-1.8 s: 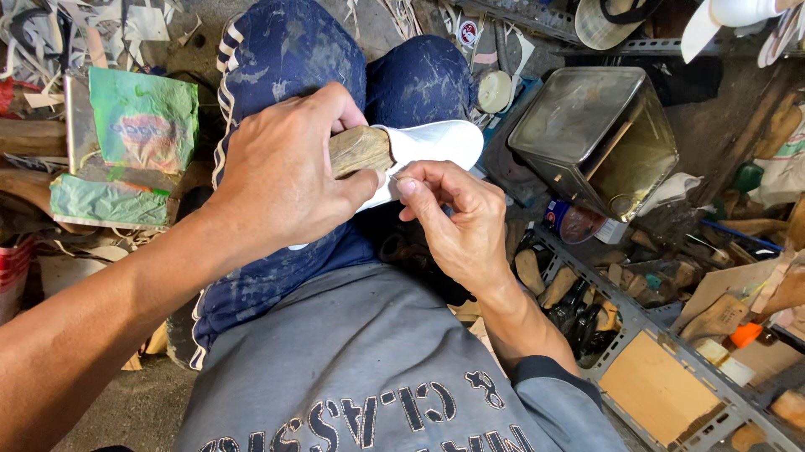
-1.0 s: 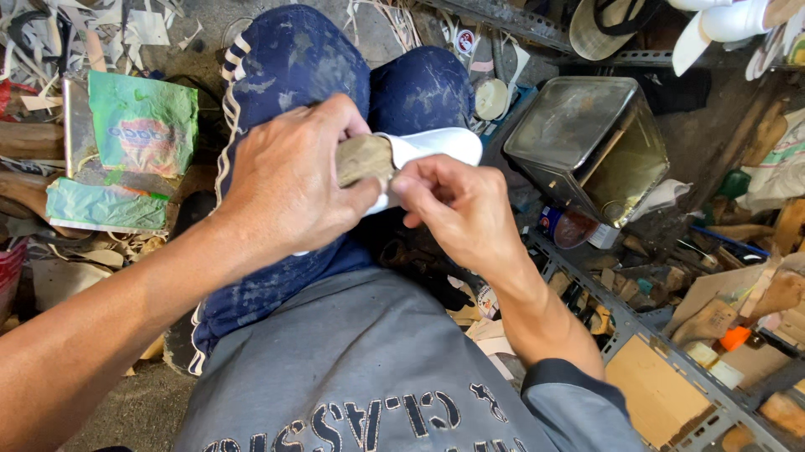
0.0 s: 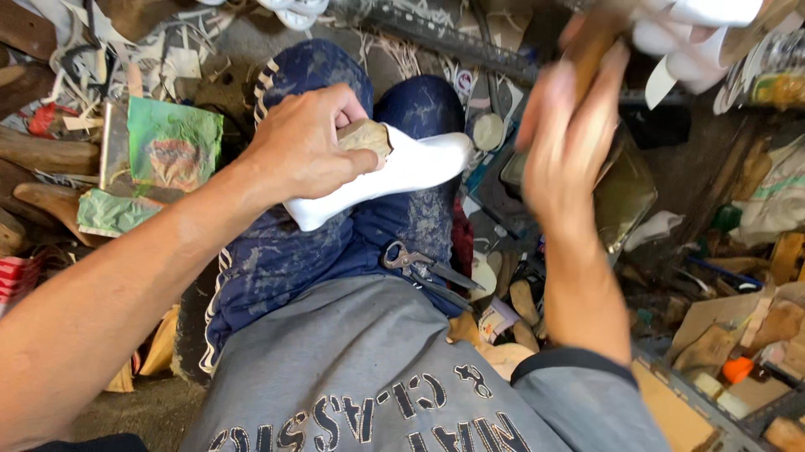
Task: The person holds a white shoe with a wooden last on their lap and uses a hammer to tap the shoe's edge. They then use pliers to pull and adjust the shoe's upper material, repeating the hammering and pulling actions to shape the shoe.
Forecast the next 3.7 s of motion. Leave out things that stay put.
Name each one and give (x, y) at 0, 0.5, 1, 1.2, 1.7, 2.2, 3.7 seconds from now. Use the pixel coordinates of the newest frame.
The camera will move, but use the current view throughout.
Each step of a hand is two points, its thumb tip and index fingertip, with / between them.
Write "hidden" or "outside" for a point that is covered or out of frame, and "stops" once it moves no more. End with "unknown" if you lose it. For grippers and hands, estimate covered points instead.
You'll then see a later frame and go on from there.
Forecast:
white shoe on wooden last: (375, 163) (381, 170) (379, 169) (378, 173) (385, 144) (373, 209) (402, 152)
cobbler's hammer with wooden handle: (594, 40) (507, 204) (474, 192) (472, 195) hidden hidden hidden
metal pincer pliers: (425, 269) (425, 269) (425, 269) (425, 269) (425, 269) (425, 269) (379, 236)
left hand: (379, 172)/(363, 138) (375, 173)/(363, 142) (377, 173)/(364, 139) (375, 171)/(364, 136) (347, 223)/(331, 135) (362, 265)/(341, 225) (346, 192)/(339, 145)
right hand: (560, 81)/(603, 33) (485, 236)/(501, 195) (455, 230)/(460, 208) (446, 225)/(470, 189) (596, 41)/(581, 18) unknown

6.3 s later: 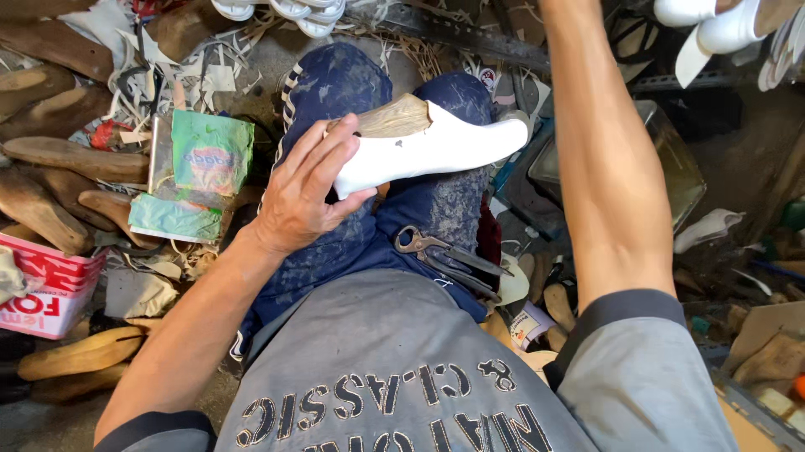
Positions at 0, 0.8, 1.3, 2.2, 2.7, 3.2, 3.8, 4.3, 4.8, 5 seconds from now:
white shoe on wooden last: (415, 142) (400, 133) (398, 137) (396, 133) (394, 135) (386, 135) (390, 138) (422, 120) stops
cobbler's hammer with wooden handle: hidden (449, 170) (479, 165) (475, 161) (461, 167) (423, 139) (504, 138) (431, 163) (429, 176) (464, 191)
left hand: (377, 196)/(361, 144) (371, 174)/(337, 120) (373, 181)/(338, 122) (366, 178)/(335, 120) (362, 178)/(330, 123) (366, 178)/(332, 128) (358, 177)/(346, 138) (375, 170)/(355, 122) (372, 161)/(357, 116) (374, 174)/(353, 117)
right hand: outside (431, 193)/(431, 157) (462, 179)/(487, 158) (461, 180)/(459, 154) (444, 193)/(439, 168) (412, 174)/(444, 187) (476, 167)/(483, 168) (408, 183)/(418, 171) (411, 185)/(416, 166) (439, 188)/(404, 151)

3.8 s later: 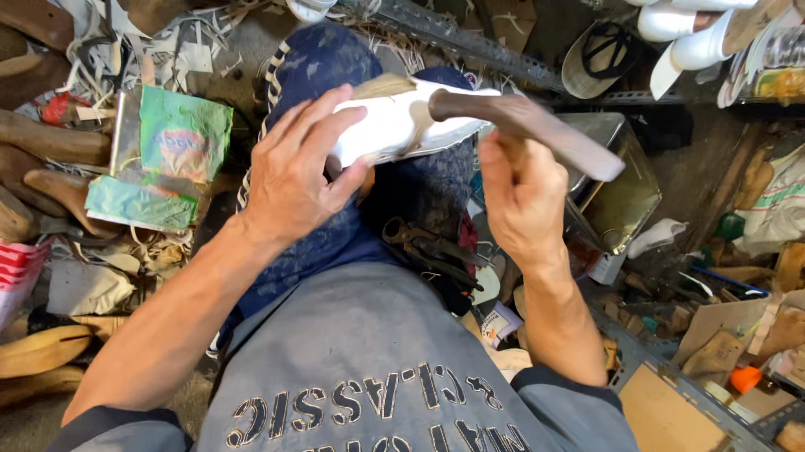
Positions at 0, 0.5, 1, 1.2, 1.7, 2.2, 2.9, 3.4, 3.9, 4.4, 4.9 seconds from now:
white shoe on wooden last: (402, 118) (429, 105) (426, 105) (427, 109) (404, 111) (406, 116) (415, 183) (426, 138) (405, 135) (397, 143) (424, 141)
cobbler's hammer with wooden handle: (516, 126) (438, 148) (440, 159) (484, 172) (426, 153) (440, 162) (534, 163) (414, 205) (534, 210) (515, 150) (474, 206)
left hand: (366, 157)/(358, 115) (380, 152)/(360, 102) (378, 143)/(363, 96) (378, 157)/(359, 96) (366, 155)/(355, 93) (359, 158)/(352, 101) (391, 221)/(384, 173) (382, 184)/(376, 139) (416, 182)/(418, 150) (416, 192)/(418, 165) (435, 173)/(425, 139)
right hand: (488, 152)/(491, 155) (416, 167)/(424, 156) (422, 168)/(426, 149) (462, 166)/(424, 129) (412, 168)/(394, 141) (430, 173)/(412, 147) (508, 182)/(496, 184) (412, 223)/(400, 210) (514, 221)/(501, 204) (509, 163)/(488, 151) (457, 216)/(460, 219)

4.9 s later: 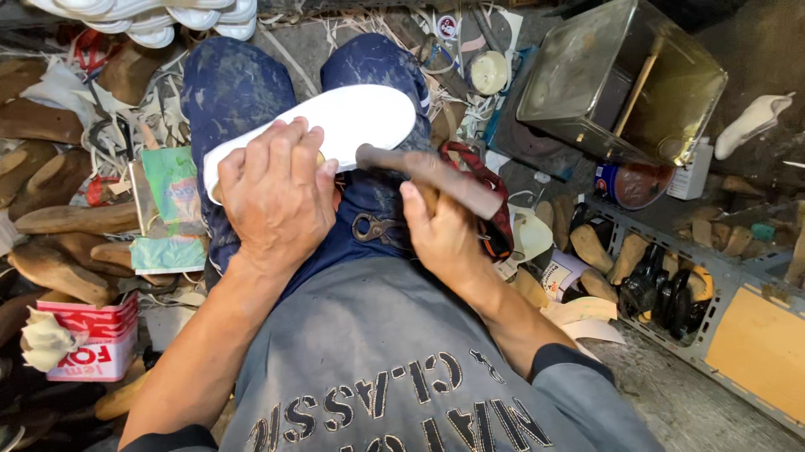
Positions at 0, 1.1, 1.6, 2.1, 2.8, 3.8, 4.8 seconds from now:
white shoe on wooden last: (321, 133) (302, 141) (301, 140) (256, 131) (296, 139) (301, 130) (255, 143)
cobbler's hammer with wooden handle: (428, 176) (415, 139) outside hidden hidden hidden outside
metal pincer pliers: (384, 232) (384, 232) (384, 232) (384, 232) (384, 232) (384, 232) (437, 193)
left hand: (336, 164)/(321, 131) (340, 167)/(319, 135) (361, 235)/(358, 215) (211, 158)/(274, 85) (219, 141)/(305, 96) (222, 129)/(305, 91) (173, 167)/(281, 115)
right hand: (407, 193)/(420, 192) (397, 146)/(400, 123) outside unknown

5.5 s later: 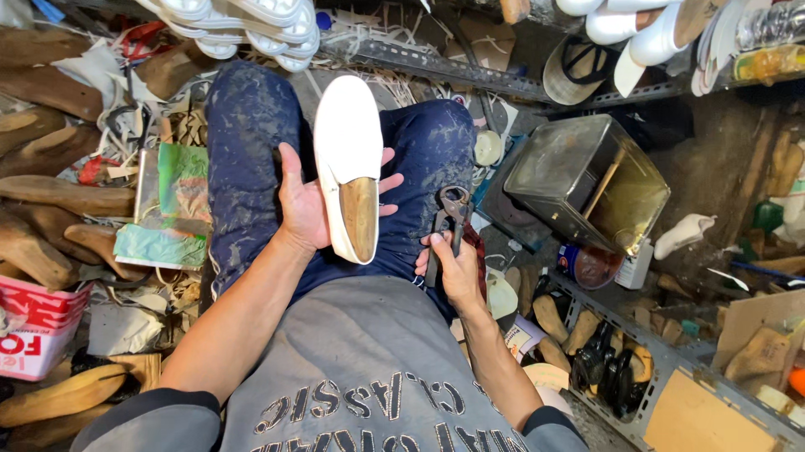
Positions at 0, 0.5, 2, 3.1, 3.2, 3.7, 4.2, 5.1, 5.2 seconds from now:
metal pincer pliers: (448, 229) (449, 225) (369, 229) (387, 232) (386, 228) (381, 224) (383, 239) (391, 241) (397, 251)
left hand: (275, 154)/(375, 148) (294, 157)/(365, 145) (323, 205)/(316, 176) (332, 206)/(324, 176) (331, 203)/(324, 174) (332, 203)/(323, 174) (336, 217)/(328, 187) (337, 221)/(327, 188) (344, 224)/(330, 190)
right hand: (435, 242)/(424, 250) (436, 242)/(424, 249) (376, 250)/(373, 222) (394, 258)/(393, 258) (393, 254)/(393, 240) (394, 248)/(392, 223) (398, 264)/(395, 247) (404, 270)/(400, 250) (409, 275)/(410, 255)

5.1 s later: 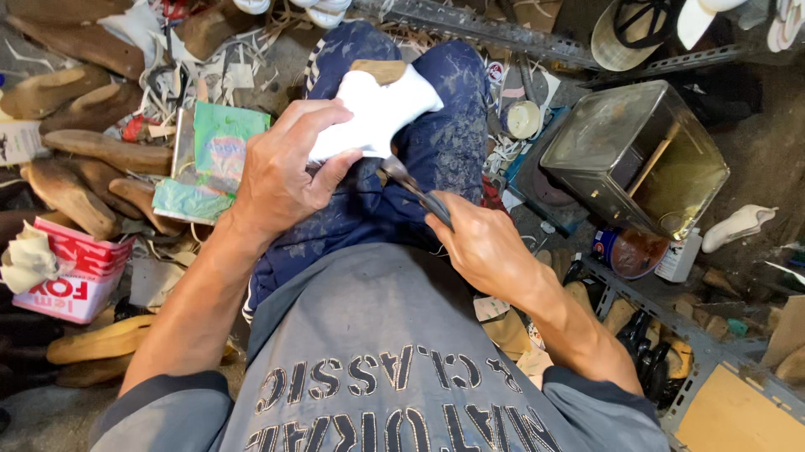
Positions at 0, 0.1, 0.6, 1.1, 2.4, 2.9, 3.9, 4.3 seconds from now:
white shoe on wooden last: (375, 109) (379, 119) (370, 97) (386, 110) (389, 111) (397, 130) (402, 89) (403, 95)
metal pincer pliers: (418, 192) (424, 203) (397, 216) (413, 187) (395, 191) (401, 192) (407, 146) (408, 154)
left hand: (362, 165)/(353, 130) (370, 168)/(356, 133) (345, 126)/(338, 95) (364, 150)/(361, 115) (338, 157)/(347, 110) (348, 168)/(357, 130) (360, 118)/(369, 80) (359, 127)/(363, 85)
right hand: (429, 229)/(427, 210) (435, 234)/(436, 216) (419, 248)/(408, 216) (437, 212)/(423, 165) (406, 221)/(398, 192) (401, 228)/(398, 223) (409, 173)/(407, 180) (410, 179)/(406, 181)

